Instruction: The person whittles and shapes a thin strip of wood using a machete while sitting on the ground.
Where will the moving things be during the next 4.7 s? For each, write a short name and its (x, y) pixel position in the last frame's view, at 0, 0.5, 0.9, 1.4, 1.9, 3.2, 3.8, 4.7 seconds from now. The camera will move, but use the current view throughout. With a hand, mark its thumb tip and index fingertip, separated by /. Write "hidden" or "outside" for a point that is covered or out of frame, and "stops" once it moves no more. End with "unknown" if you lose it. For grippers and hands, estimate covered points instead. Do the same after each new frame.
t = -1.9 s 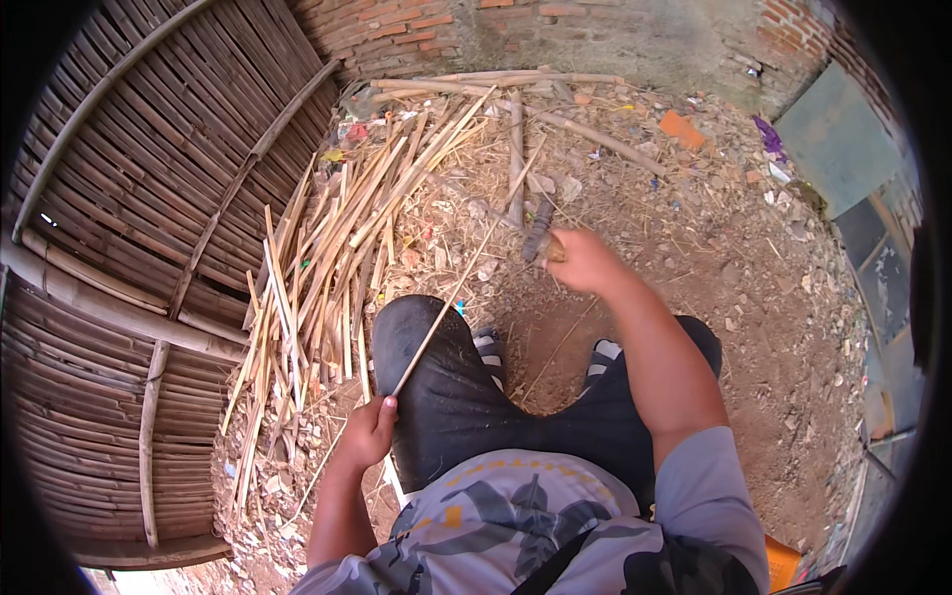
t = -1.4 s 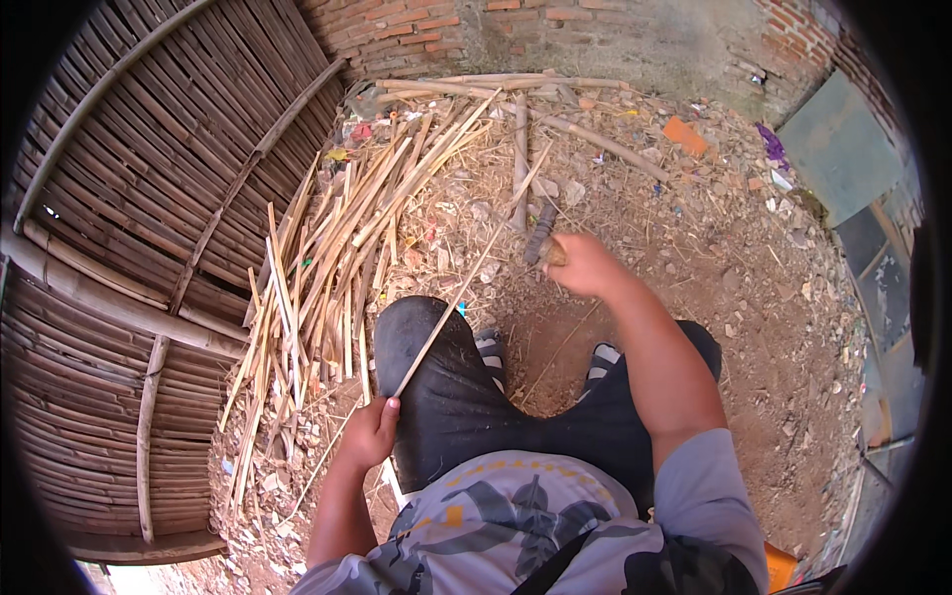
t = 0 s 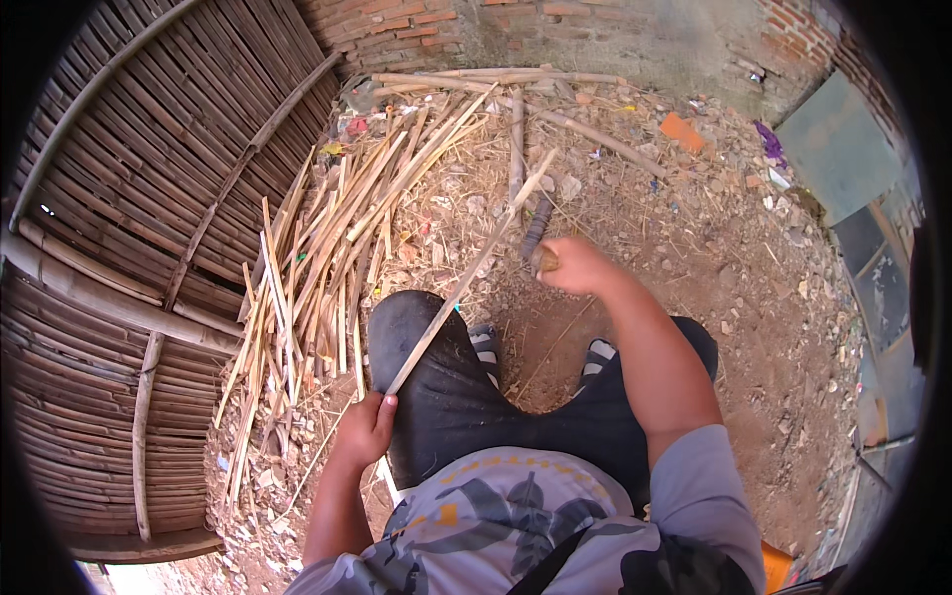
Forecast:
machete with wooden handle: (503, 241) (502, 236) (506, 237) (511, 220) (517, 224) (491, 246) (505, 228) (513, 220)
right hand: (540, 283)/(537, 270) (544, 276)/(544, 263) (543, 275)/(541, 268) (543, 266)/(542, 254) (545, 264)/(548, 255) (541, 278)/(543, 264) (544, 262)/(552, 252) (537, 257)/(545, 247)

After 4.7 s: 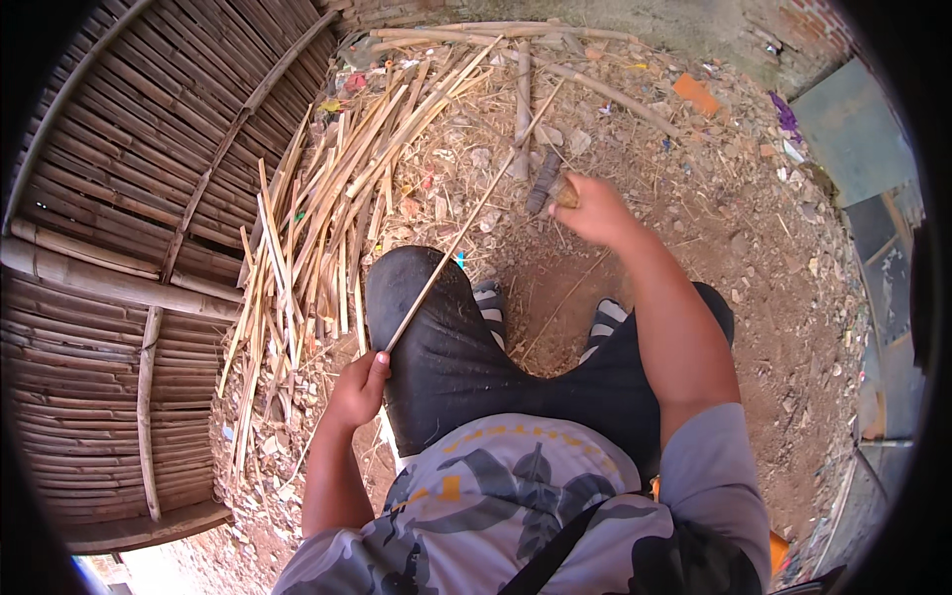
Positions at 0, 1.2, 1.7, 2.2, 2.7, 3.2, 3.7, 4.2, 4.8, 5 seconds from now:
machete with wooden handle: (524, 171) (443, 269) (440, 283) (438, 284) (439, 285) (437, 287) (443, 282) (450, 281) (484, 220) (511, 184)
right hand: (549, 212)/(558, 201) (522, 268)/(523, 247) (521, 273)/(522, 255) (518, 276)/(520, 258) (521, 274)/(526, 258) (519, 276)/(517, 260) (524, 274)/(524, 252) (531, 272)/(529, 253) (545, 246)/(551, 235) (553, 224)/(558, 212)

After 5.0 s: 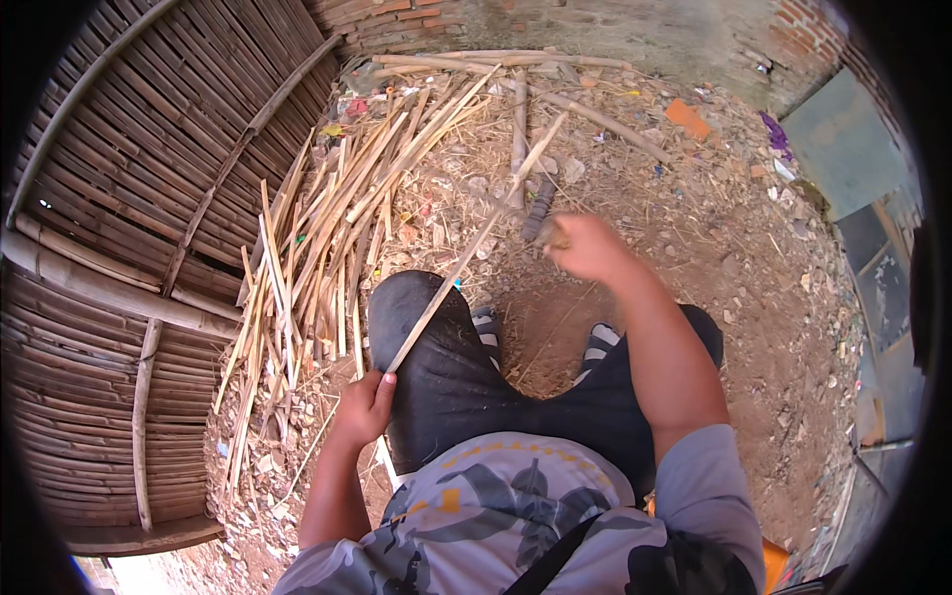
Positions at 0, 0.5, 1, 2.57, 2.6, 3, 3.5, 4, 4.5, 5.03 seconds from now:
machete with wooden handle: (509, 213) (496, 213) (494, 218) (452, 284) (467, 264) (446, 297) (475, 273) (512, 221) (535, 197) (510, 178)
right hand: (548, 251)/(554, 240) (544, 254)/(548, 246) (538, 260)/(539, 248) (529, 280)/(533, 265) (533, 275)/(537, 261) (522, 293)/(523, 278) (536, 278)/(541, 262) (546, 254)/(555, 241) (562, 241)/(571, 227) (553, 240)/(560, 224)

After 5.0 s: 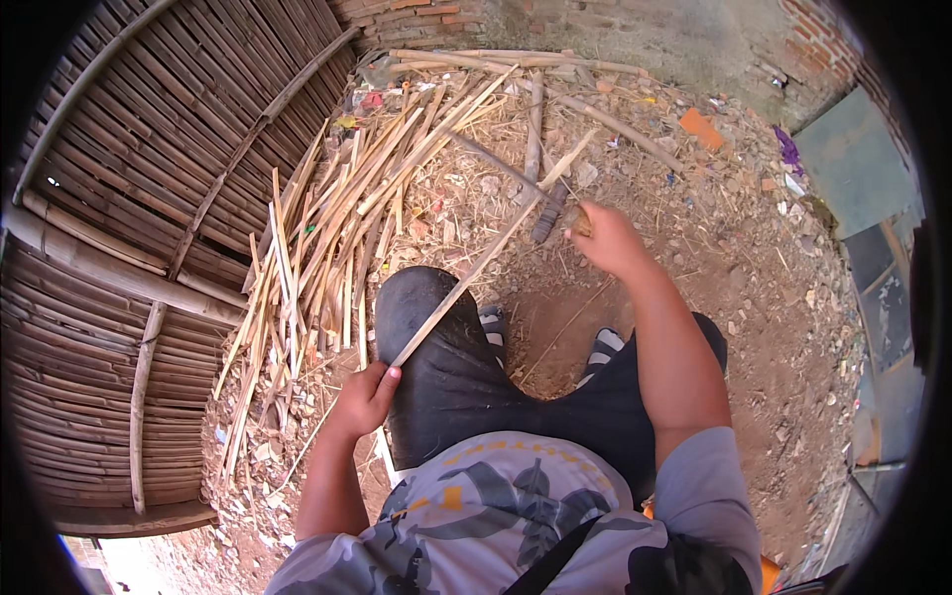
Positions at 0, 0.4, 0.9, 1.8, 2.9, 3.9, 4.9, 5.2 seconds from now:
machete with wooden handle: (522, 178) (485, 238) (478, 243) (452, 287) (501, 216) (510, 216) (529, 203) (458, 295)
right hand: (562, 242)/(570, 226) (556, 256)/(555, 239) (548, 259)/(552, 244) (530, 273)/(530, 260) (553, 256)/(561, 242) (562, 259)/(560, 243) (568, 246)/(571, 236) (539, 294)/(537, 279)

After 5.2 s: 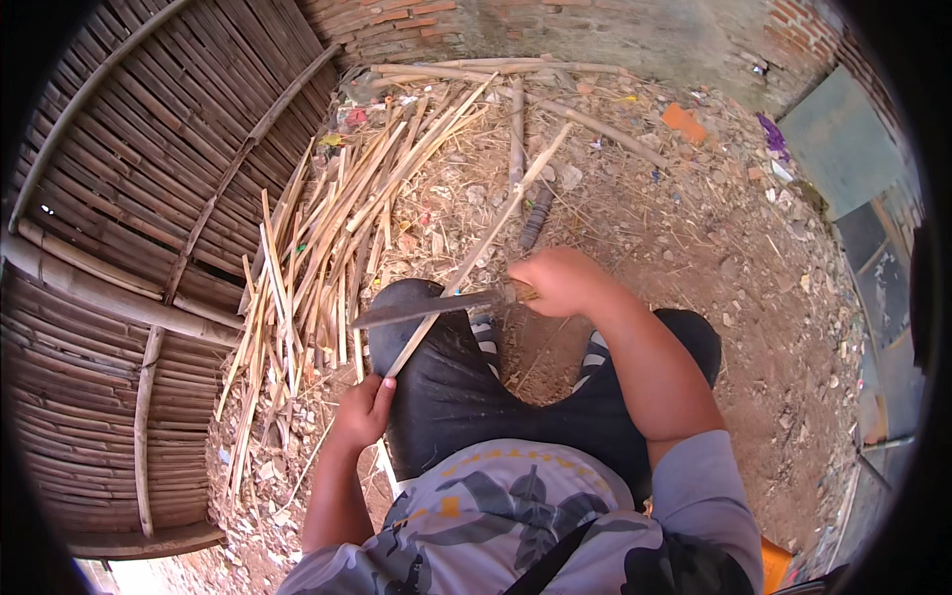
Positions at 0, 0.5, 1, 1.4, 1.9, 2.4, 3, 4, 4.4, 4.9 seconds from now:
machete with wooden handle: (449, 303) (448, 300) (449, 296) (466, 245) (455, 265) (454, 269) (441, 302) (462, 254) (501, 201) (491, 229)
right hand: (530, 299)/(527, 284) (532, 293)/(528, 277) (528, 293)/(527, 277) (537, 276)/(536, 260) (534, 277)/(540, 265) (530, 285)/(536, 266) (519, 289)/(521, 278) (542, 269)/(543, 256) (560, 251)/(557, 239) (561, 262)/(556, 250)

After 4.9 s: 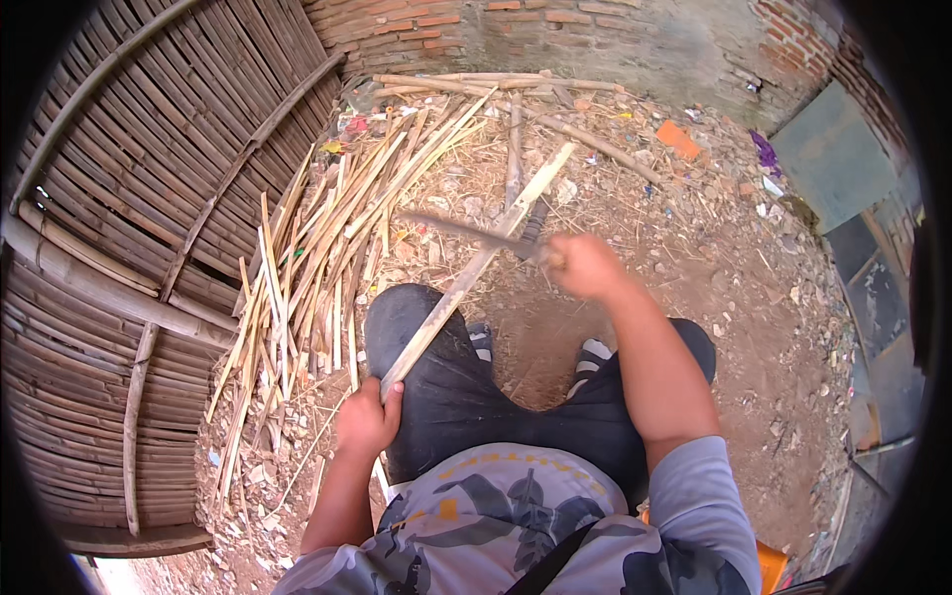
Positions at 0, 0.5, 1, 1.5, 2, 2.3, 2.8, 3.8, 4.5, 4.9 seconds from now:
machete with wooden handle: (488, 238) (508, 208) (500, 214) (510, 206) (510, 206) (508, 221) (499, 238) (525, 217) (489, 241) (545, 194)
right hand: (555, 271)/(550, 259) (561, 258)/(562, 246) (557, 260)/(557, 248) (563, 255)/(565, 243) (558, 256)/(562, 248) (560, 261)/(562, 249) (553, 274)/(555, 262) (559, 258)/(557, 247) (538, 274)/(544, 260) (561, 249)/(567, 235)

